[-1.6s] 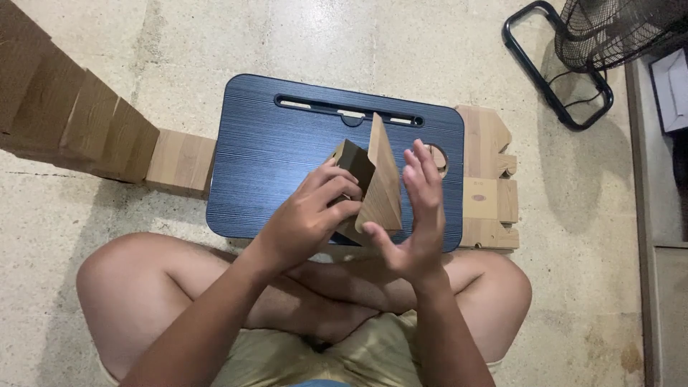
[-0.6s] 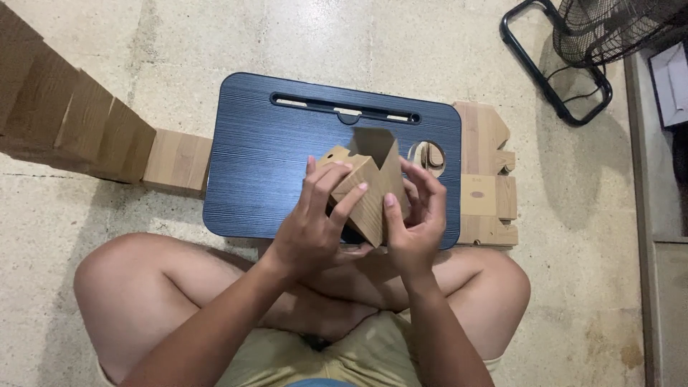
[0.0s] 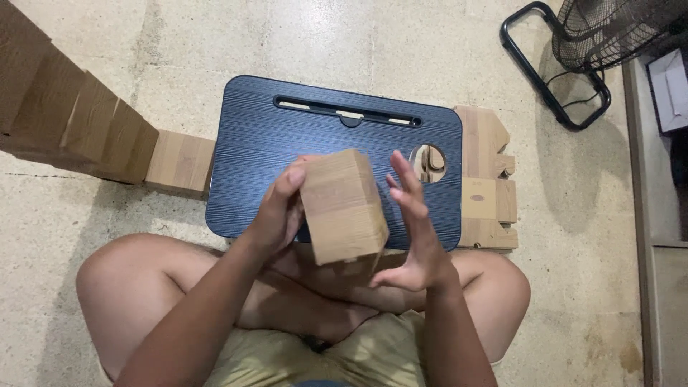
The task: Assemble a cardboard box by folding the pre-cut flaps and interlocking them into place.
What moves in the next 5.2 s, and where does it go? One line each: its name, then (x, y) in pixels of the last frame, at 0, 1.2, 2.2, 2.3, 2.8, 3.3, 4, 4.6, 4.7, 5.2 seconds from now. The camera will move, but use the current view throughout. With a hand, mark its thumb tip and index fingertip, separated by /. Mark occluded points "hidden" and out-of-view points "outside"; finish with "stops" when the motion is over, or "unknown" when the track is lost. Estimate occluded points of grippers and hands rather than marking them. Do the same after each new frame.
wood-grain cardboard box: (342, 206) (359, 194) (362, 208) (362, 209) (343, 203) (346, 191) (326, 213) (186, 172) (195, 170) (195, 158)
left hand: (294, 169)/(326, 159) (347, 219)/(330, 140) (341, 209)/(331, 146) (343, 208)/(334, 149) (315, 183)/(350, 165) (274, 167)/(320, 141) (324, 244)/(336, 175) (165, 172)/(189, 131) (170, 165)/(198, 129) (196, 162)/(205, 122)
right hand: (368, 297)/(393, 188) (382, 211)/(396, 165) (404, 223)/(386, 165) (405, 227)/(386, 167) (352, 265)/(373, 195) (356, 245)/(386, 197) (322, 261)/(346, 207) (335, 244)/(346, 198) (329, 240)/(340, 195) (317, 240)/(324, 192)

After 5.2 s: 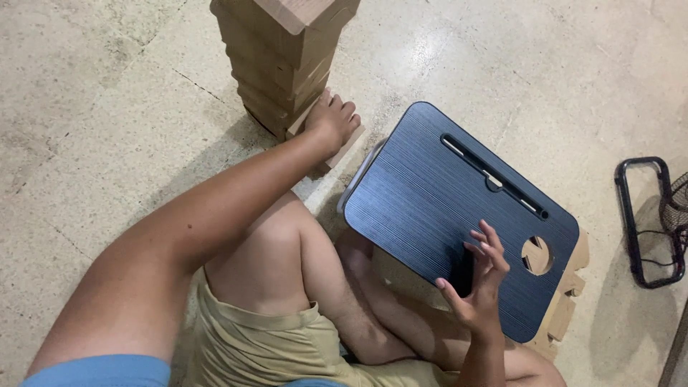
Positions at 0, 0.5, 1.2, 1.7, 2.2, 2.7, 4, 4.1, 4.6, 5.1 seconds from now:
wood-grain cardboard box: (329, 140) (330, 136) (316, 129) stops
die-cut cardboard box blank: (565, 290) (565, 290) (565, 290) (565, 290) (565, 290) (565, 290) (562, 290) (565, 291) (573, 291) (679, 318)
left hand: (332, 145)/(356, 116) (337, 146)/(358, 117) (514, 344)/(513, 311) outside outside outside (497, 378)/(493, 361) (499, 376)/(495, 361) (494, 360)/(496, 347) (509, 335)/(501, 323)
right hand: (440, 279)/(481, 247) (442, 283)/(484, 251) (577, 302)/(601, 289) (571, 314)/(609, 330) (560, 320)/(596, 337) (546, 322)/(584, 328) (526, 360)/(534, 338) (539, 359)/(540, 341) (561, 353)/(559, 346) outside

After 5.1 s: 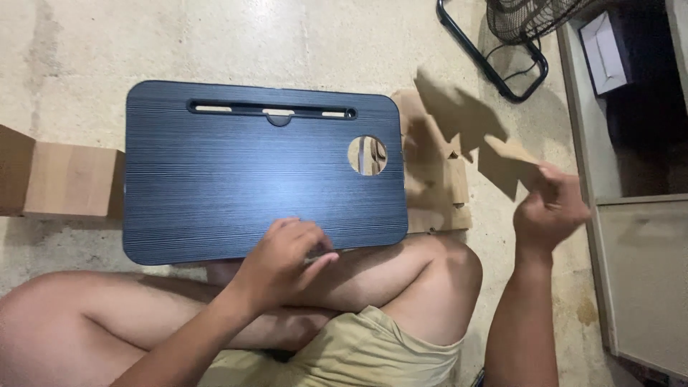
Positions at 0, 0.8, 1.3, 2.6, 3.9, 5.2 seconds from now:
die-cut cardboard box blank: (478, 134) (258, 174) (238, 172) (243, 173) (251, 174) (253, 178)
left hand: (335, 258)/(325, 252) (263, 202)/(257, 175) (286, 207)/(299, 188) (239, 194)/(257, 185) (234, 190)/(250, 166) (209, 196)/(213, 176)
right hand: (544, 182)/(540, 171) (351, 175)/(360, 156) (360, 233)/(323, 193) (328, 194)/(336, 175) (278, 195)/(270, 196) (212, 260)/(215, 244)

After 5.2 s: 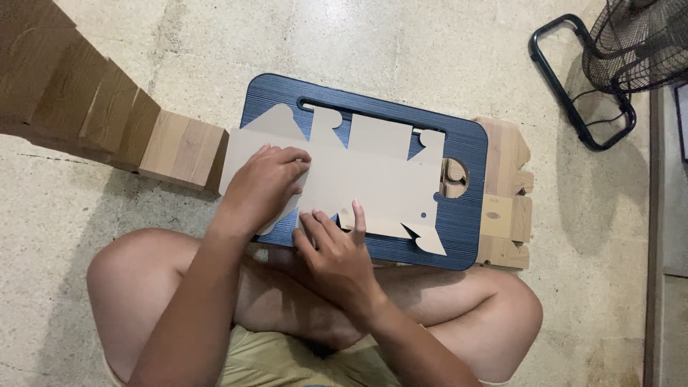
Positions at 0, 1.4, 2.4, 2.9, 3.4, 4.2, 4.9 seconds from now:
left hand: (299, 188)/(306, 170) (293, 178)/(311, 154) (303, 178)/(315, 159) (311, 199)/(310, 160) (313, 201)/(318, 162) (310, 200)/(328, 162) (310, 200)/(328, 165)
right hand: (292, 248)/(297, 234) (328, 193)/(327, 184) (352, 161)/(349, 123) (331, 148)/(333, 105) (317, 193)/(322, 159) (388, 167)/(396, 117) (364, 205)/(377, 174)

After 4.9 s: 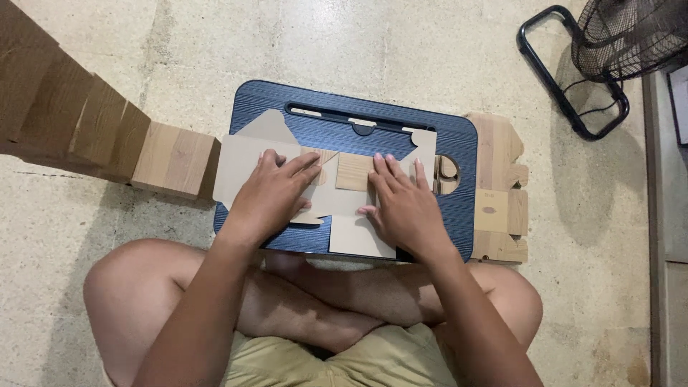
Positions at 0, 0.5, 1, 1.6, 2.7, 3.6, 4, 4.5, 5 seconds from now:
die-cut cardboard box blank: (331, 181) (328, 183) (328, 183) (328, 182) (331, 184) (312, 181) (304, 177) stops
left hand: (302, 204)/(318, 168) (303, 203)/(317, 169) (300, 203)/(315, 169) (302, 204)/(317, 168) (348, 253)/(361, 232) (366, 266)/(355, 226) (376, 184)/(362, 148) (334, 185)/(337, 156) (318, 212)/(329, 188)
right hand: (356, 206)/(368, 175) (416, 171)/(429, 120) (422, 168)/(429, 130) (407, 200)/(410, 185) (412, 226)/(405, 222) (378, 249)/(372, 185) (359, 247)/(370, 186) (340, 247)/(342, 191) (342, 239)/(342, 193)

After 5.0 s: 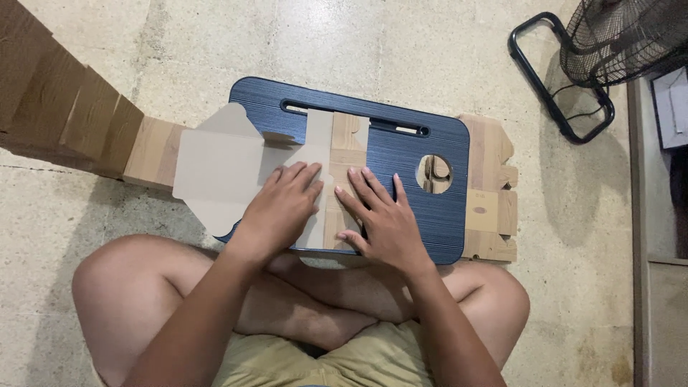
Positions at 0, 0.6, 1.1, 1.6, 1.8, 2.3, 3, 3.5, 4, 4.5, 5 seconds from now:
die-cut cardboard box blank: (296, 175) (303, 178) (306, 179) (306, 172) (306, 172) (308, 171) (308, 171) (306, 169) (306, 170) (308, 169) (321, 161)
left hand: (311, 209)/(322, 186) (335, 244)/(329, 194) (325, 257)/(342, 211) (334, 196)/(342, 190) (336, 198)/(348, 191) (337, 200)/(346, 193) (338, 200)/(350, 195) (333, 209)/(342, 201) (334, 211)/(340, 204) (264, 227)/(280, 206) (340, 196)/(341, 186)
right hand: (335, 236)/(335, 190) (396, 247)/(390, 217) (398, 265)/(379, 221) (396, 208)/(399, 205) (372, 210)/(372, 208) (375, 203)/(381, 203) (353, 205)/(354, 209) (357, 206)/(361, 210) (361, 204)/(361, 211) (364, 203)/(363, 204) (381, 192)/(380, 198)

